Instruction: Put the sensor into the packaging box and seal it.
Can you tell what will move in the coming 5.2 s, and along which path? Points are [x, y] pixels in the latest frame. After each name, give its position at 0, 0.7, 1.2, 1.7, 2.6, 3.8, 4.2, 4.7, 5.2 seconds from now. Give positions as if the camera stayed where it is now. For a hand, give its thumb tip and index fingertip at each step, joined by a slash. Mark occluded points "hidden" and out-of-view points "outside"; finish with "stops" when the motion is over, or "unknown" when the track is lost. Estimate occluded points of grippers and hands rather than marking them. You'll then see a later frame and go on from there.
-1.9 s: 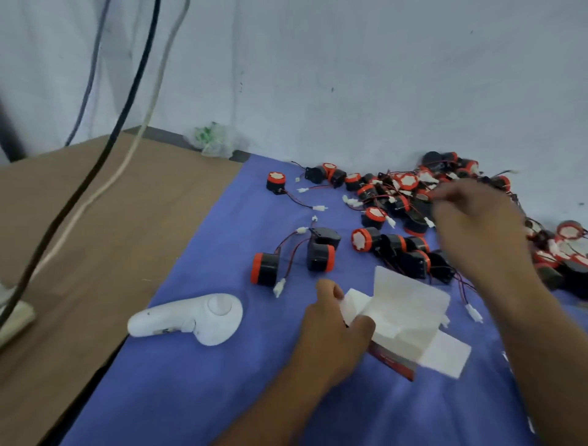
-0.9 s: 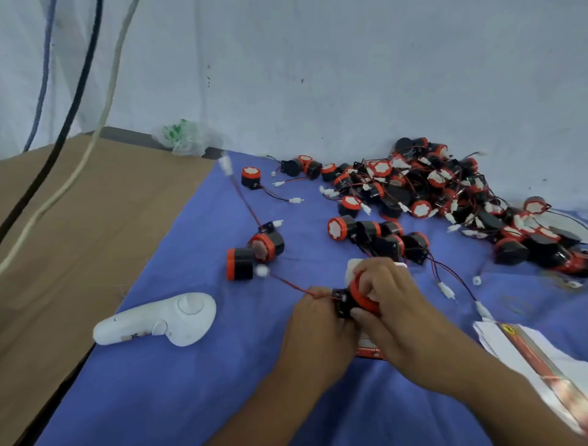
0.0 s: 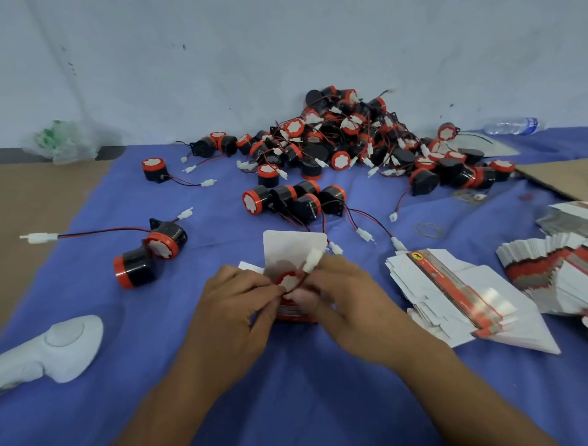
red and white packaging box: [292, 287] [288, 285] [290, 286] [298, 289] [280, 286] [295, 276] [294, 275] [297, 278] [291, 279]
black and orange wired sensor: [289, 283] [289, 282] [291, 283] [296, 291] [280, 298] [300, 271] [300, 277] [302, 279] [298, 282]
left hand: [276, 294]/[284, 287] [283, 297]/[289, 286] [276, 292]/[270, 299] [290, 296]/[277, 320] [283, 302]/[255, 255] [299, 292]/[262, 257] [294, 289]/[295, 257] [285, 278]/[302, 275] [277, 283]/[269, 244]
right hand: [295, 291]/[288, 285] [313, 283]/[307, 289] [317, 274]/[313, 280] [332, 288]/[310, 290] [273, 271]/[276, 269] [318, 286]/[328, 240] [305, 281]/[302, 256] [313, 264]/[292, 257] [306, 281]/[308, 239]

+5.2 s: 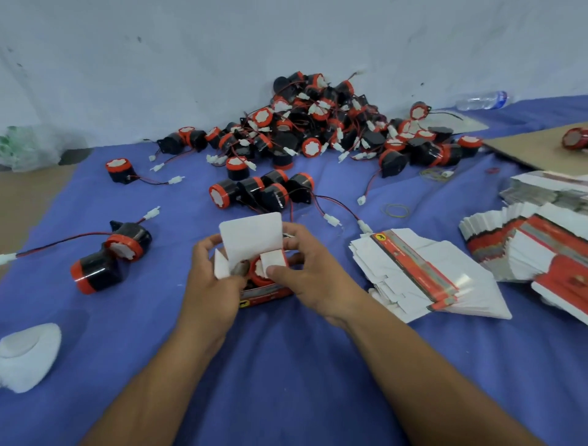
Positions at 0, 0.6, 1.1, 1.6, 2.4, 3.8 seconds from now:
red and white packaging box: [254, 269] [264, 273] [259, 272] [256, 277] [256, 284] [249, 279]
left hand: [242, 274]/[229, 236] [256, 273]/[237, 256] [255, 281]/[254, 271] [243, 285]/[236, 246] [242, 281]/[248, 262] [235, 285]/[240, 276]
right hand: [270, 269]/[269, 228] [267, 262]/[269, 256] [267, 238]/[267, 250] [266, 270]/[258, 250] [269, 276]/[254, 261] [247, 278]/[256, 278]

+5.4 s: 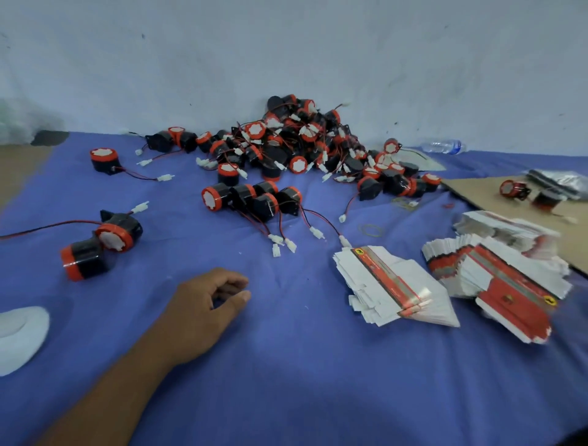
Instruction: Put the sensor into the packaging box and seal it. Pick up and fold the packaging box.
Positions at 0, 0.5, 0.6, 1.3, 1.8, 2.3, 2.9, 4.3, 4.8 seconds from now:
red and white packaging box: [389, 280] [389, 280] [389, 280] [393, 208] [198, 235] [210, 250] [224, 263] [248, 251] [226, 276]
left hand: [244, 295]/[248, 286] [245, 297]/[251, 292] [245, 297]/[250, 293] [254, 289]/[256, 273] [217, 252]/[207, 232] [207, 249]/[176, 216] [205, 287]/[188, 229] [231, 276]/[217, 215] [200, 261]/[213, 225]

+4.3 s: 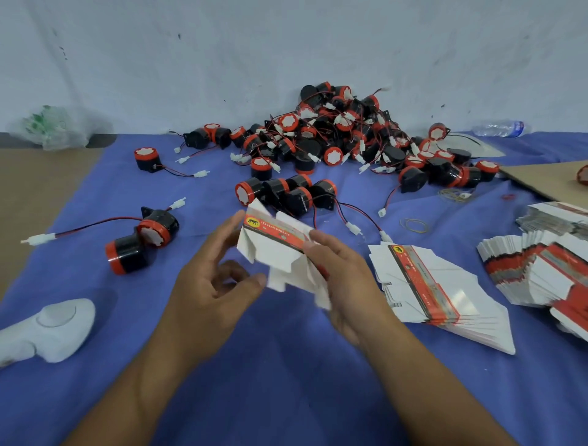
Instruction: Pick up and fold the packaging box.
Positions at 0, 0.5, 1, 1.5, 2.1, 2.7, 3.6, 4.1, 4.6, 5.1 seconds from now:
red and white packaging box: [280, 248] [258, 275] [286, 277] [271, 280] [266, 273] [275, 256] [269, 273] [269, 272] [268, 276] [265, 278]
left hand: [262, 275]/[247, 211] [231, 258]/[244, 221] [269, 264]/[292, 240] [256, 274]/[271, 250] [262, 267]/[255, 245] [272, 272]/[260, 229] [296, 301]/[253, 229] [295, 296]/[262, 231] [287, 300]/[262, 237] [285, 301]/[254, 241]
right hand: [297, 244]/[298, 230] [264, 286]/[255, 248] [320, 248]/[275, 246] [282, 270]/[273, 264] [291, 243]/[265, 247] [273, 257]/[277, 252] [271, 263]/[256, 242] [279, 262]/[262, 243] [274, 268]/[275, 224] [272, 272]/[270, 229]

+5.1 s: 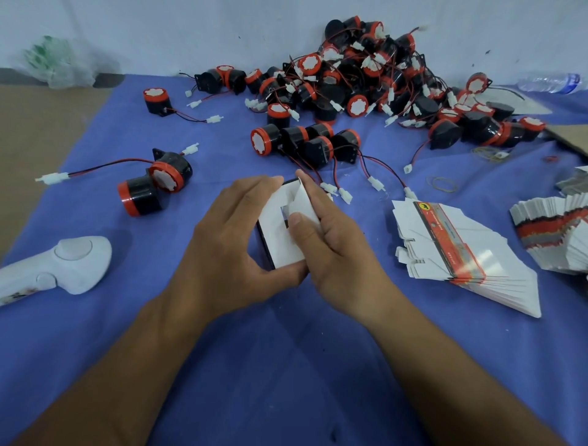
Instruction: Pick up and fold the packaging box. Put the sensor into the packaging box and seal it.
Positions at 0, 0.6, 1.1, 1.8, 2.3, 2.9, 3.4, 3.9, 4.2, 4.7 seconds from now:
red and white packaging box: [285, 223] [291, 225] [286, 219] [306, 191] [296, 225] stops
black and orange wired sensor: [318, 150] [318, 150] [318, 150] [318, 150] [318, 150] [318, 150] [315, 149] [348, 104] [285, 219] [281, 224]
left hand: [304, 248]/[273, 185] [316, 249]/[290, 183] [295, 220]/[277, 176] [293, 207]/[276, 191] [261, 217]/[263, 210] [289, 237]/[269, 235] [302, 252]/[263, 199] [297, 244]/[261, 183] [296, 251]/[264, 192] [289, 243]/[301, 212]
right hand: [292, 218]/[291, 172] [299, 210]/[288, 176] [299, 202]/[292, 172] [295, 237]/[276, 173] [334, 206]/[334, 221] [319, 235]/[315, 243] [311, 163]/[321, 144] [345, 135]/[357, 82] [315, 225]/[285, 212] [317, 240]/[294, 236]

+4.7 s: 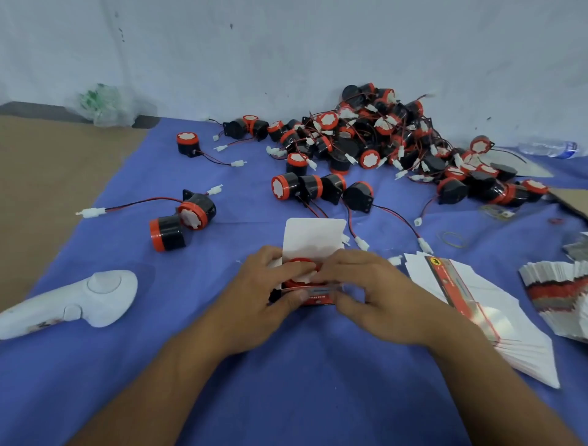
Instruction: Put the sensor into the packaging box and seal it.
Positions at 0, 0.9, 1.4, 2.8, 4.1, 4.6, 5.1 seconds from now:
black and orange wired sensor: [300, 271] [305, 277] [306, 275] [311, 276] [312, 273] [310, 273] [305, 280]
left hand: [307, 290]/[320, 261] [310, 291]/[313, 271] [309, 293]/[314, 268] [313, 293]/[316, 266] [312, 280]/[312, 272] [305, 275]/[303, 252] [295, 262]/[303, 246]
right hand: [334, 289]/[312, 284] [344, 268]/[321, 265] [337, 268]/[313, 266] [346, 262]/[333, 261] [354, 255]/[350, 243] [349, 244]/[336, 258] [340, 254]/[320, 262]

